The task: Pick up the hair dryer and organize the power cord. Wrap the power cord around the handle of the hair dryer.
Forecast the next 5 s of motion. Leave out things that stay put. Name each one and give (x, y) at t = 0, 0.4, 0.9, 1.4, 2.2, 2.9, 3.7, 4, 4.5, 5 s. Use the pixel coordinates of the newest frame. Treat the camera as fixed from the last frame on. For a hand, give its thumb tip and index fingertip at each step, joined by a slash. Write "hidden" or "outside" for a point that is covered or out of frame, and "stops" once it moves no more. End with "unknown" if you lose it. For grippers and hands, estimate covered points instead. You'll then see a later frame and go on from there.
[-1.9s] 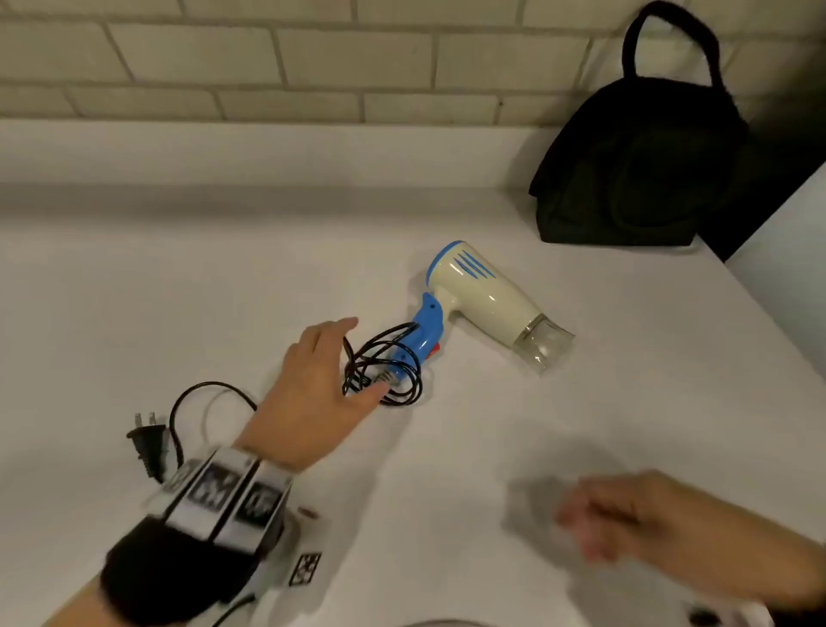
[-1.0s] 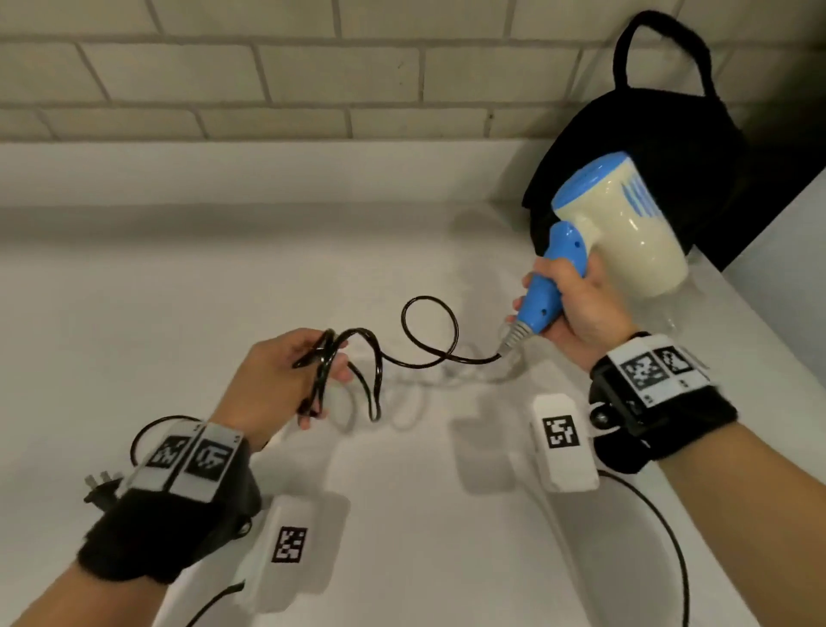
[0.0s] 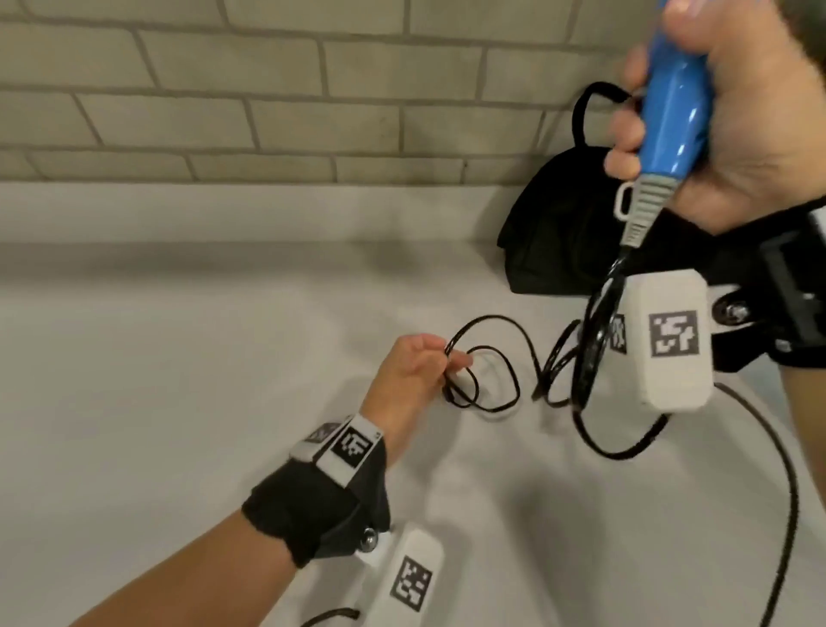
cream and blue hair dryer: (681, 65) (439, 117) (216, 107) (77, 212) (321, 344) (311, 361) stops
black power cord with plug: (536, 375) (443, 528) (431, 545) (433, 400) (452, 475) (461, 473) (332, 294) (429, 398) (454, 443) (465, 511)
left hand: (442, 356)/(450, 345) (441, 270)/(423, 248) (278, 227)/(275, 225) (126, 335)/(126, 346) (333, 410)/(323, 437) (472, 481)/(449, 413) unknown
right hand: (661, 9)/(650, 29) (382, 207)/(386, 195) (440, 603)/(431, 581) (594, 351)/(603, 366) (499, 542)/(416, 473) (463, 474)/(448, 464) (681, 327)/(664, 331) (610, 362)/(565, 330) (449, 390)/(460, 392) (510, 511)/(460, 426)

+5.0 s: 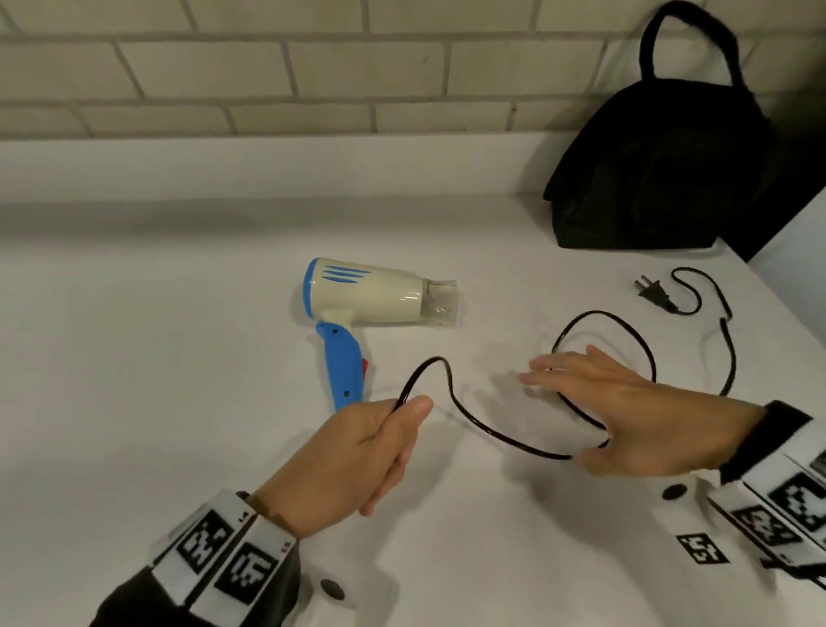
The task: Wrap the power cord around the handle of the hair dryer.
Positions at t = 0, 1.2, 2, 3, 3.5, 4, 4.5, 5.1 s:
black power cord with plug: (536, 450) (473, 338) (501, 320) (502, 202) (548, 207) (436, 349) (448, 374) (445, 393)
left hand: (428, 396)/(395, 462) (427, 441)/(448, 448) (435, 369)/(428, 418) (310, 332)/(321, 398) (399, 320)/(402, 381) (446, 328)/(469, 385) (476, 377)/(482, 406) (466, 387)/(463, 451)
right hand: (565, 460)/(512, 377) (491, 350)/(445, 298) (513, 299)/(508, 303) (582, 293)/(571, 283) (454, 318)/(434, 250) (444, 384)/(456, 401) (468, 401)/(452, 402) (442, 422)/(403, 347)

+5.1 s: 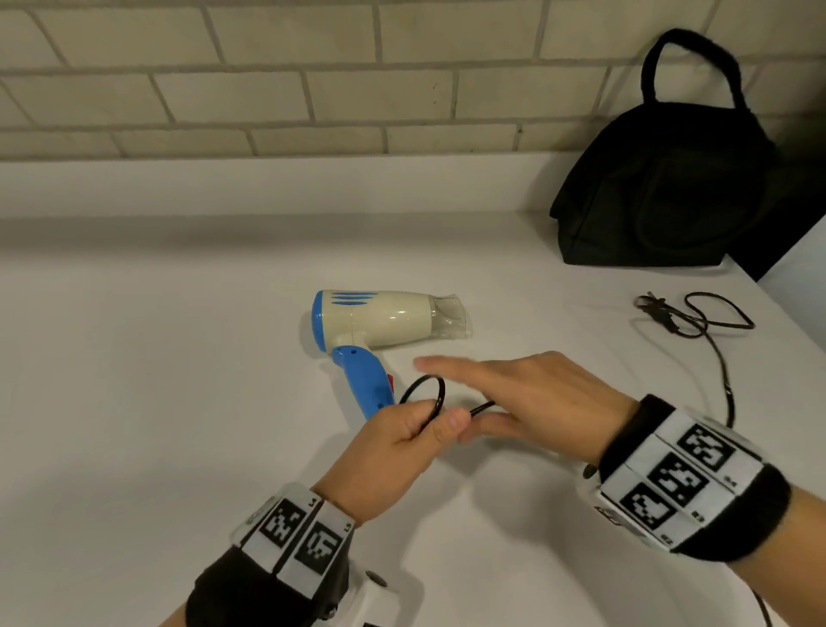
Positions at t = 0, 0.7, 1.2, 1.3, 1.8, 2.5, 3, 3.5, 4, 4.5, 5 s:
black power cord with plug: (441, 401) (416, 409) (430, 415) (416, 397) (395, 351) (442, 379) (456, 389) (450, 413) (441, 397) (377, 365) (433, 356)
left hand: (461, 396)/(457, 458) (400, 359)/(369, 409) (397, 353)/(380, 409) (371, 346)/(359, 400) (350, 307)/(366, 371) (501, 409)/(451, 422) (474, 401)/(474, 402) (450, 362)/(424, 412) (423, 340)/(430, 383) (313, 315)/(349, 360) (451, 354)/(443, 395)
right hand: (438, 430)/(403, 357) (404, 379)/(407, 388) (400, 357)/(416, 394) (415, 384)/(425, 393) (481, 383)/(465, 360) (472, 436)/(477, 390) (461, 394)/(449, 389) (454, 372)/(437, 374) (441, 357)/(432, 350) (493, 369)/(499, 361) (425, 455)/(454, 459)

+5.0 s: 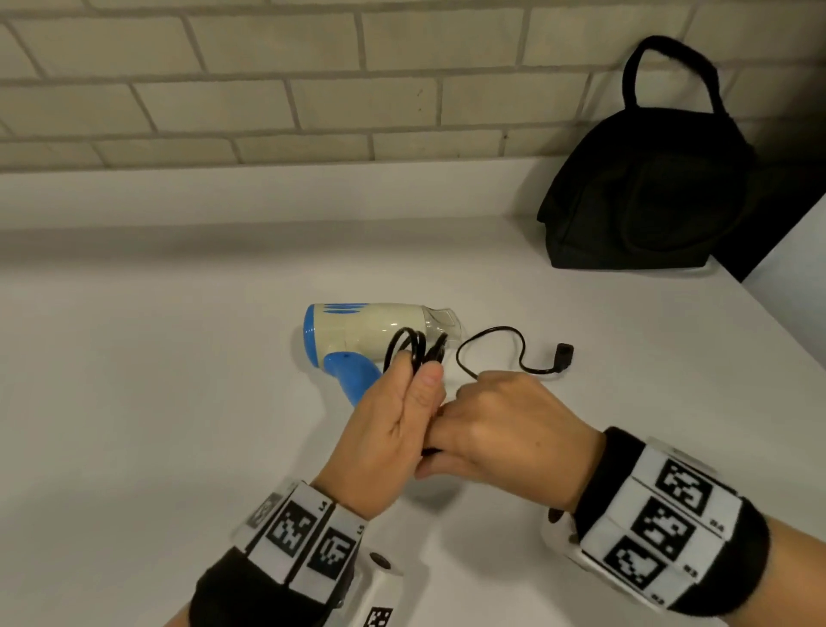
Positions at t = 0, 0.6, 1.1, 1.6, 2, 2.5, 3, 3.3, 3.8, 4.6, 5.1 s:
black power cord with plug: (419, 366) (444, 415) (425, 416) (413, 345) (442, 375) (431, 411) (392, 404) (390, 398) (402, 397) (413, 409) (416, 414)
left hand: (437, 365)/(431, 405) (480, 438)/(456, 451) (414, 372)/(388, 423) (439, 329)/(450, 354) (463, 378)/(458, 406) (455, 389)/(426, 442) (394, 381)/(330, 431) (389, 372)/(325, 407) (379, 350)/(340, 404) (393, 360)/(374, 416) (406, 375)/(419, 411)
right hand: (414, 467)/(444, 469) (440, 426)/(445, 416) (451, 404)/(448, 391) (427, 413)/(416, 400) (423, 449)/(410, 444) (474, 361)/(459, 363) (462, 401)/(472, 400) (478, 377)/(465, 366) (464, 333)/(469, 337) (410, 351)/(417, 351) (422, 364)/(439, 383)

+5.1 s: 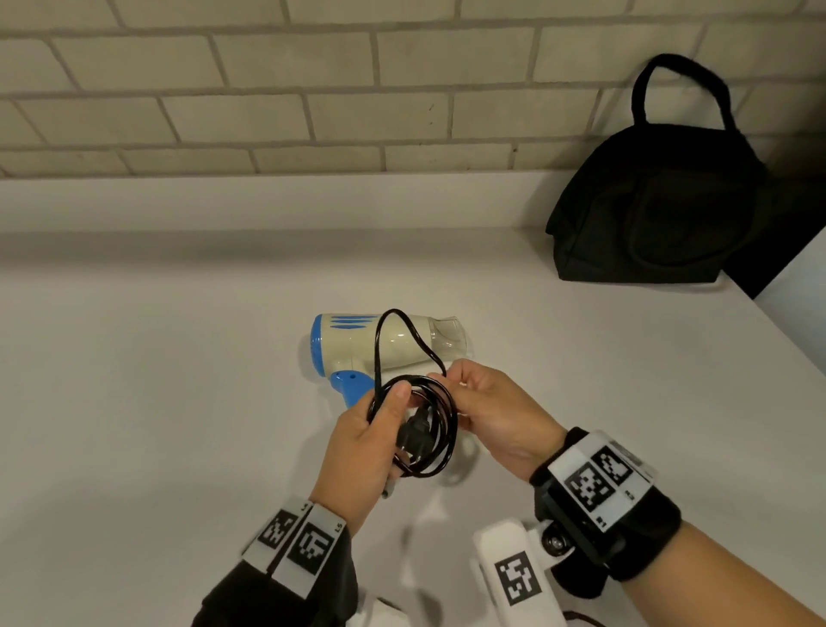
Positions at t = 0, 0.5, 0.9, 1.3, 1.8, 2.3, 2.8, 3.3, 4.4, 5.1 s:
black power cord with plug: (416, 420) (422, 428) (425, 413) (426, 407) (452, 430) (455, 457) (454, 462) (458, 456) (440, 441) (441, 428)
left hand: (407, 382)/(420, 417) (410, 388)/(424, 426) (422, 378)/(435, 406) (418, 367)/(441, 384) (450, 400)/(457, 418) (465, 426)/(478, 417) (472, 446)/(466, 435) (480, 440)/(478, 422) (435, 414)/(438, 376) (432, 405)/(442, 421)
right hand: (423, 372)/(440, 391) (428, 386)/(415, 400) (449, 493)/(432, 445) (423, 449)/(432, 461) (581, 414)/(566, 428) (518, 255)/(504, 260) (475, 380)/(469, 398) (443, 418)/(436, 418) (439, 427)/(452, 406) (438, 541)/(420, 471)

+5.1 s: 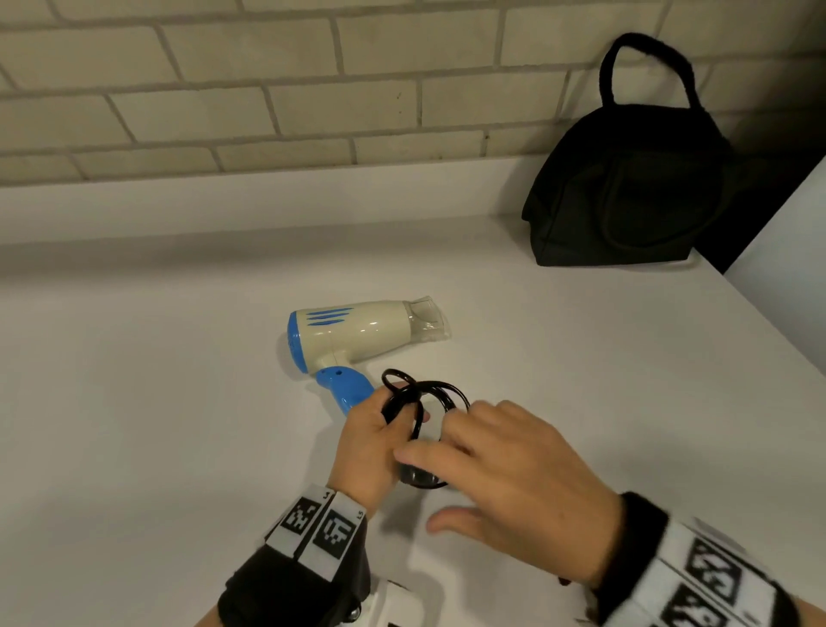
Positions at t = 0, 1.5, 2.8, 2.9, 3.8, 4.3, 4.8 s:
black power cord with plug: (425, 425) (453, 460) (410, 418) (419, 427) (421, 442) (424, 448) (447, 482)
left hand: (415, 402)/(426, 418) (465, 419)/(478, 393) (412, 361)/(411, 358) (421, 371)/(418, 364) (422, 379)/(431, 415) (430, 385)/(423, 388) (469, 435)/(484, 439)
right hand: (427, 540)/(406, 471) (501, 260)/(492, 263) (443, 427)/(398, 430) (411, 445)/(395, 442) (415, 448)/(406, 404) (418, 486)/(431, 469) (498, 303)/(501, 315)

